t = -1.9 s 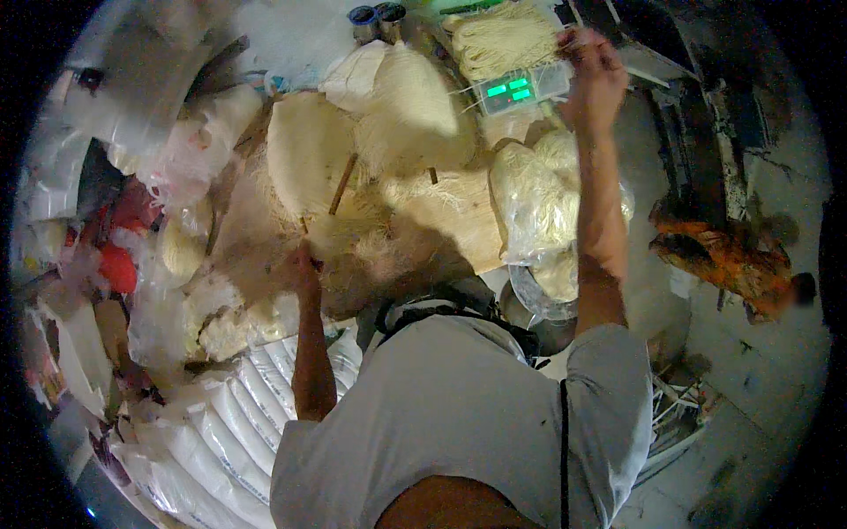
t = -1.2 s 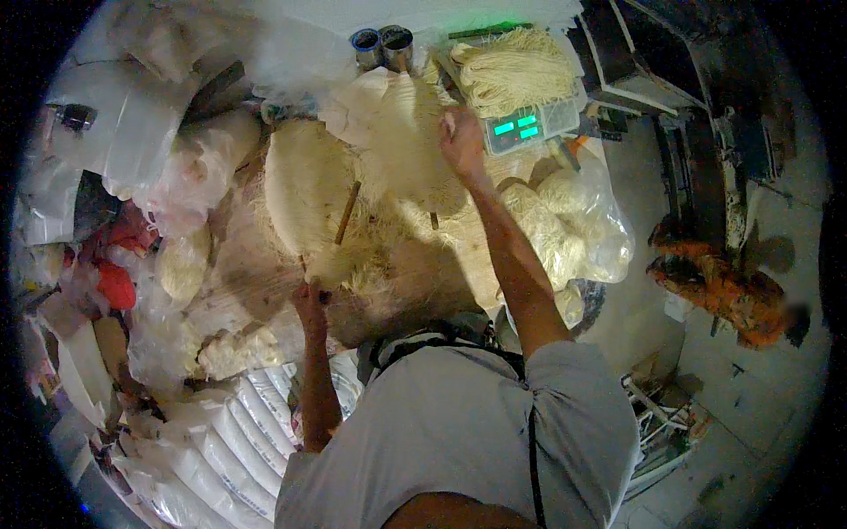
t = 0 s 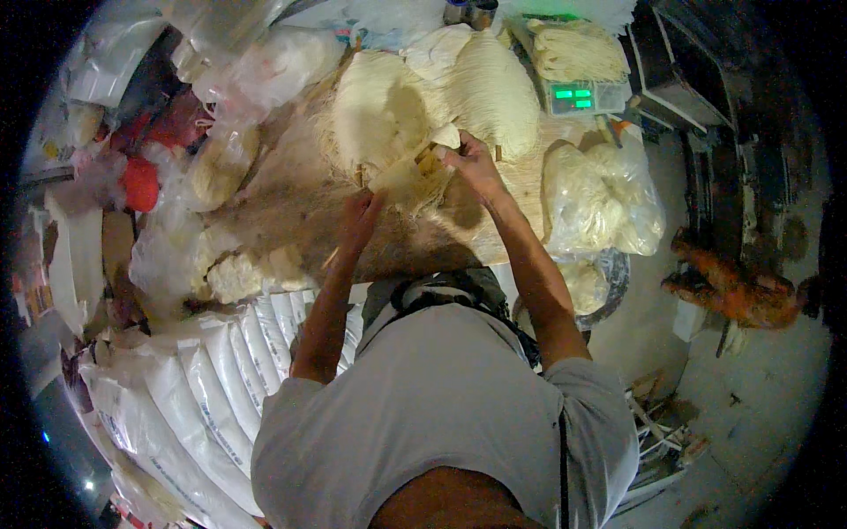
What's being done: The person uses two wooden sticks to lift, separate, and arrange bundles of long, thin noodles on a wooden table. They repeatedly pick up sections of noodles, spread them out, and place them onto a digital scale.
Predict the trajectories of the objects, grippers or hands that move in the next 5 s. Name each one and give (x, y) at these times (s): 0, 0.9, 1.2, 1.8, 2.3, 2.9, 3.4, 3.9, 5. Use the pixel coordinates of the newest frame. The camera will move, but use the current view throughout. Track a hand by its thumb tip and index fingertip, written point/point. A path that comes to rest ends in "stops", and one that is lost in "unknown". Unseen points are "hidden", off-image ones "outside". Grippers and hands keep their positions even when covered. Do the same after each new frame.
wooden stick: (394, 183) (402, 183) (408, 178) (346, 202) (329, 208) (357, 199) (395, 190) (397, 189) (387, 190)
draped bundle of noodles: (404, 185) (411, 188) (417, 186) (377, 195) (364, 202) (380, 201) (397, 189) stops
handful of noodles: (445, 138) (453, 145) (460, 141) (548, 95) (633, 17) (578, 55) (581, 60) (581, 60) hidden
left hand: (382, 193)/(377, 211) (392, 184)/(378, 202) (395, 182)/(378, 202) (341, 199)/(337, 197) (317, 212)/(327, 202) (341, 200)/(352, 207) (383, 193)/(382, 201) (383, 203)/(385, 210) (370, 191)/(376, 202)
right hand: (440, 148)/(440, 142) (444, 155)/(439, 154) (455, 148)/(461, 148) (561, 81)/(559, 95) outside/(642, 2) (549, 96)/(552, 83) (421, 173)/(421, 156) (421, 181)/(418, 176) (576, 65)/(565, 69)

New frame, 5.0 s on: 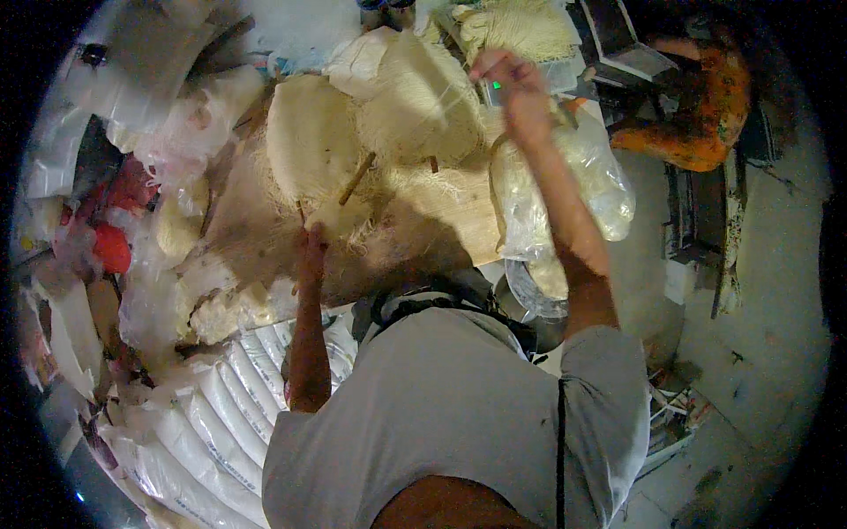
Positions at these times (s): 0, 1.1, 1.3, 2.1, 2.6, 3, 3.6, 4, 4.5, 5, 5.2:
wooden stick: (331, 220) (349, 210) (346, 214) (335, 224) (336, 221) (342, 215) (298, 234) (272, 247) (295, 235) (329, 208) (326, 211)
draped bundle of noodles: (339, 222) (349, 213) (343, 218) (340, 223) (338, 223) (344, 218) (328, 225) (304, 232) (323, 227) (331, 209) (327, 213)
handful of noodles: hidden hidden hidden (369, 187) (374, 177) (383, 171) (449, 139) (605, 17) (509, 28) (515, 38) (515, 38)
left hand: (313, 225)/(322, 234) (335, 232)/(337, 236) (338, 236)/(340, 243) (328, 237)/(328, 239) (329, 234)/(331, 224) (331, 228)/(332, 229) (288, 227)/(302, 221) (261, 246)/(270, 232) (279, 241)/(292, 235) (321, 219)/(325, 223) (319, 232)/(321, 229)
right hand: (489, 61)/(478, 68) (407, 172)/(403, 154) (354, 218)/(349, 196) (379, 184)/(379, 181) (377, 176)/(385, 179) (392, 169)/(392, 165) (479, 112)/(473, 122) outside (477, 39)/(483, 33) (372, 163)/(370, 146) (344, 197)/(342, 184)

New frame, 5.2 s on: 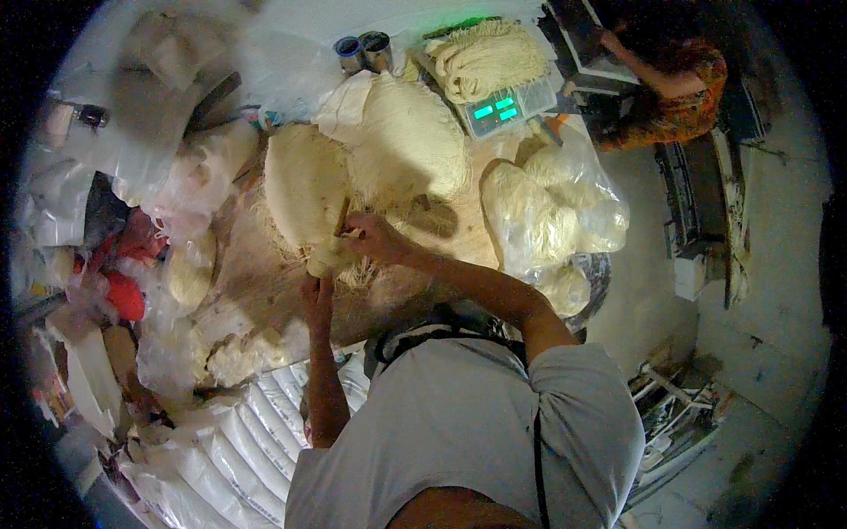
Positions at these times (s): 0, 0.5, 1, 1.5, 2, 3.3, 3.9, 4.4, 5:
wooden stick: (330, 255) (336, 257) (342, 250) (356, 250) (307, 269) (345, 258) (348, 253) stops
draped bundle of noodles: (330, 258) (338, 256) (348, 256) (359, 252) (333, 263) (341, 262) (344, 256) (353, 249) (358, 248)
few noodle strands: hidden hidden (357, 229) (404, 198) (594, 35) hidden hidden hidden hidden
left hand: (324, 277)/(326, 273) (331, 276)/(329, 288) (339, 267)/(340, 261) (340, 258)/(342, 269) (295, 280)/(305, 277) (335, 273)/(340, 282) (345, 274)/(347, 278) (350, 269)/(350, 262) (345, 268)/(345, 278)
right hand: (344, 243)/(340, 230) (357, 243)/(357, 234) (374, 228)/(368, 222) (436, 156)/(427, 165) outside/(608, 1) (352, 252)/(353, 242) (352, 266)/(355, 252) (367, 242)/(375, 232) (421, 160)/(422, 157)

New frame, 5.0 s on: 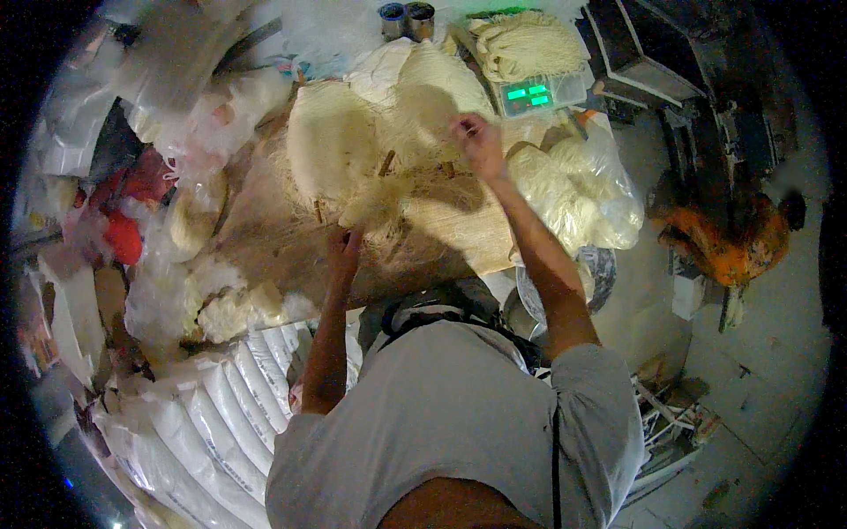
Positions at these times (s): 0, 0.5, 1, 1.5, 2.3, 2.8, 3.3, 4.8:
wooden stick: (365, 208) (360, 203) (365, 194) (363, 200) (373, 194) (347, 197) (346, 205) (317, 228)
draped bundle of noodles: (375, 208) (374, 204) (380, 197) (376, 200) (383, 198) (361, 203) (348, 201) (349, 218)
single noodle strand: hidden hidden (510, 68) (452, 37) (361, 237) hidden hidden hidden
handful of noodles: hidden hidden hidden hidden hidden hidden (374, 179) (461, 120)
left hand: (358, 227)/(357, 238) (353, 225)/(351, 236) (358, 215)/(357, 222) (358, 220)/(355, 230) (364, 214)/(362, 222) (334, 217)/(332, 229) (340, 221)/(329, 233) (308, 218)/(310, 219)
right hand: (452, 127)/(452, 124) (514, 71)/(521, 69) (511, 68)/(517, 67) (417, 52)/(420, 50) (383, 274)/(385, 266) (405, 217)/(408, 196) (362, 197)/(376, 181) (485, 92)/(488, 98)

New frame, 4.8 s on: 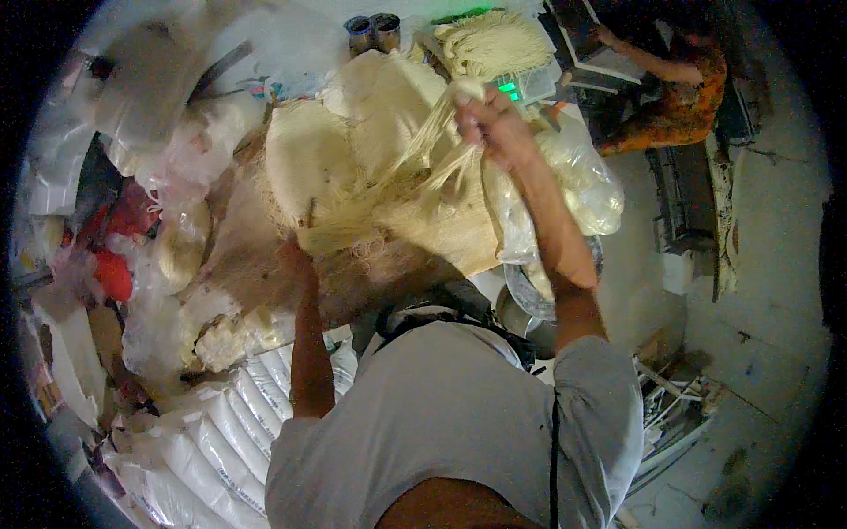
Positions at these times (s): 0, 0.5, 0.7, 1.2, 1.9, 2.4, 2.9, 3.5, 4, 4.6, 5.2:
wooden stick: (307, 242) (293, 276) (305, 251) (351, 216) (361, 209) (361, 219) (379, 217) (390, 208) (389, 242) (350, 255) (384, 214)
draped bundle of noodles: (337, 230) (322, 256) (333, 239) (356, 214) (366, 211) (365, 219) (381, 217) (391, 209) (389, 218) (358, 251) (386, 214)
handful of noodles: (441, 126) outside (509, 18) (498, 51) (498, 51) hidden hidden hidden hidden hidden hidden
left hand: (298, 233)/(299, 234) (285, 276)/(289, 265) (300, 256)/(303, 253) (341, 224)/(346, 236) (354, 225)/(348, 239) (352, 229)/(354, 241) (368, 226)/(375, 233) (380, 218)/(382, 235) (386, 239)/(378, 250) (347, 264)/(345, 268) (374, 232)/(367, 242)
right hand: (462, 97)/(465, 102) outside (506, 52)/(505, 43) (427, 165)/(425, 146) (386, 206)/(383, 206) (459, 126)/(457, 121) (481, 70)/(485, 67) (496, 71)/(498, 66) (430, 177)/(432, 170) (426, 161)/(427, 154) (418, 195)/(421, 183)

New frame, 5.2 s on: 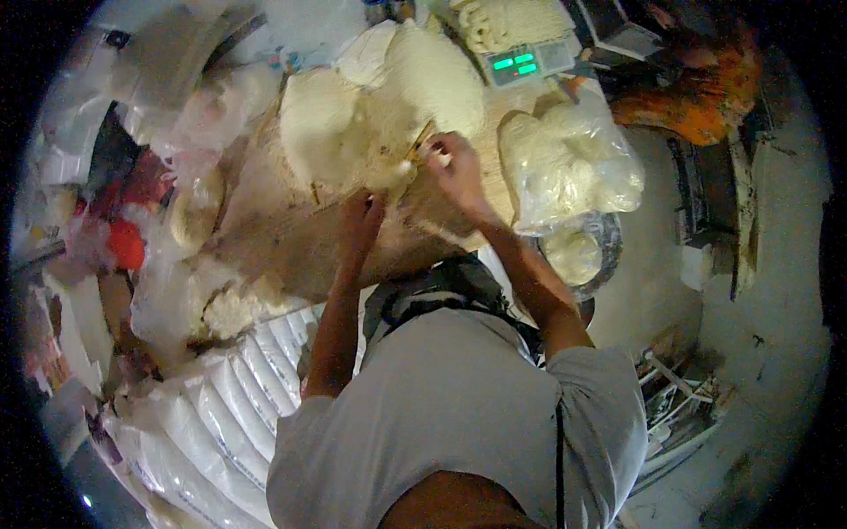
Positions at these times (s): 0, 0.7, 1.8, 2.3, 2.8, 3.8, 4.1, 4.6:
wooden stick: (392, 177) (390, 166) (316, 208) (303, 223) (323, 202) (374, 171) (376, 166) (371, 172)
draped bundle of noodles: (393, 176) (395, 169) (355, 196) (335, 205) (350, 199) (373, 172) (376, 168) (380, 174)
handful of noodles: hidden (424, 136) (531, 18) outside (515, 4) (509, 18) hidden hidden
left hand: (380, 194)/(374, 206) (388, 178)/(387, 173) (304, 210)/(311, 201) (288, 222)/(296, 218) (314, 207)/(319, 210) (368, 185)/(368, 196) (371, 183)/(362, 197) (365, 178)/(361, 189)
right hand: (425, 155)/(429, 143) (431, 143)/(428, 141) outside outside (472, 40)/(477, 30) (392, 163)/(393, 156) (396, 158)/(396, 152) (412, 126)/(407, 122)

